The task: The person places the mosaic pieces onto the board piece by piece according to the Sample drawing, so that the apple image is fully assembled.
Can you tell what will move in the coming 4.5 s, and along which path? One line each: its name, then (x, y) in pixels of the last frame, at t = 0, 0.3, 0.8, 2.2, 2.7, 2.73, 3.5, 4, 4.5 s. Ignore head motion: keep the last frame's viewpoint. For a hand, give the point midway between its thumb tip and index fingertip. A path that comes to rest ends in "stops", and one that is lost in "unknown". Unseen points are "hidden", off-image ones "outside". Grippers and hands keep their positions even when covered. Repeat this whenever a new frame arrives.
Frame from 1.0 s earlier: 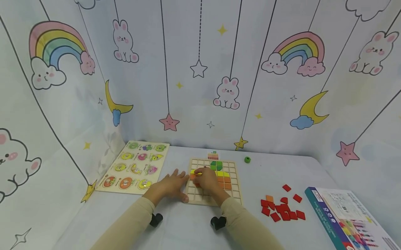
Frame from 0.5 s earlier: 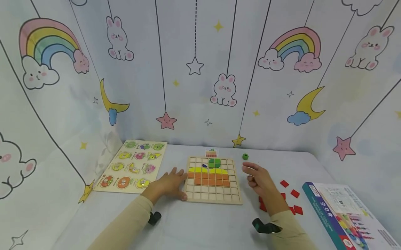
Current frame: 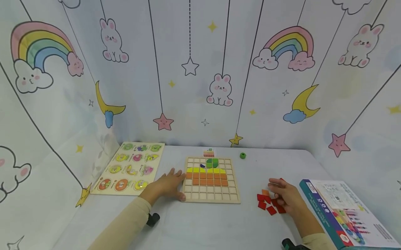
orange square tile: (266, 192) (266, 192) (266, 192) (204, 172) (189, 179) stops
right hand: (270, 183) (269, 189) (267, 193) (201, 174) (190, 182) (190, 182) (214, 177) (283, 172) (284, 181)

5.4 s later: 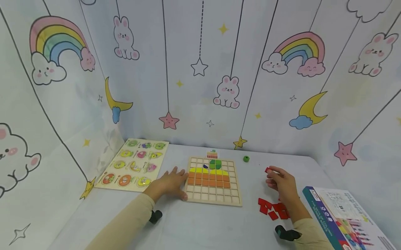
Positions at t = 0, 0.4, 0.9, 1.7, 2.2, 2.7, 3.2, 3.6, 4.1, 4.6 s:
red square tile: (268, 170) (247, 165) (215, 170) (190, 187) stops
red square tile: (295, 197) (295, 197) (295, 197) (295, 197) (295, 197) (295, 197) (295, 197) (286, 189) (271, 174) (251, 169)
right hand: (272, 169) (248, 165) (216, 171) (191, 189) (236, 175) (297, 189) (296, 199) (288, 186) (275, 173) (255, 169)

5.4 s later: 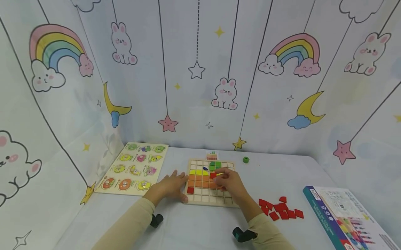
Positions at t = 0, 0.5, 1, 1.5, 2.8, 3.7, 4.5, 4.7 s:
red square tile: (213, 176) (199, 189) stops
red square tile: (263, 202) (263, 202) (263, 202) (263, 202) (263, 203) (257, 181) (229, 178) (218, 184)
right hand: (215, 176) (200, 191) (200, 191) (260, 182) (264, 203) (260, 180) (230, 179) (219, 185)

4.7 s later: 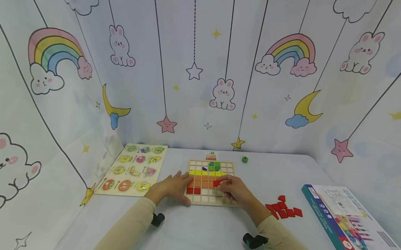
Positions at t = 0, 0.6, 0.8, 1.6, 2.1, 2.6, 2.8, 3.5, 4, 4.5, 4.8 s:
red square tile: (217, 183) (205, 191) stops
red square tile: (261, 210) (261, 210) (261, 210) (261, 210) (261, 210) (260, 210) (259, 210) (254, 182) (232, 180) (212, 191) (212, 191)
right hand: (218, 184) (206, 193) (206, 192) (270, 192) (263, 204) (260, 211) (259, 212) (256, 179) (234, 180) (213, 192) (213, 193)

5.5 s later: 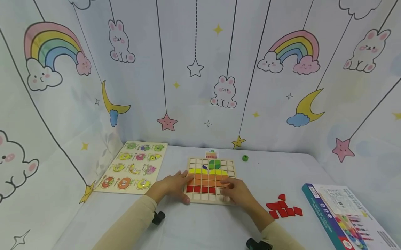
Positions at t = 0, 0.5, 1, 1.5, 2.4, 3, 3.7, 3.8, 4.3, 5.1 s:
red square tile: (298, 211) (298, 211) (298, 211) (297, 211) (298, 212) (278, 185) (246, 173) (238, 176) (220, 190) (220, 191)
right hand: (222, 188) (292, 196) (295, 210) (297, 212) (295, 217) (281, 183) (249, 173) (240, 177) (222, 192) (257, 181)

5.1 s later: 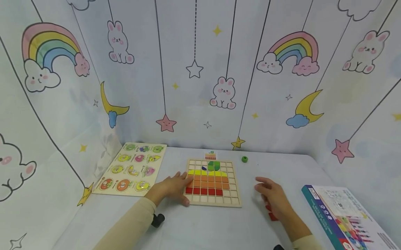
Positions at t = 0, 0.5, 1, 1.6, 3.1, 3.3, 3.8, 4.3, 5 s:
red square tile: (288, 212) (288, 212) (286, 214) (290, 209) (263, 178) (247, 182) (228, 192) stops
right hand: (256, 183) (291, 201) (287, 213) (290, 209) (265, 178) (250, 182) (229, 192) (235, 186) (287, 193)

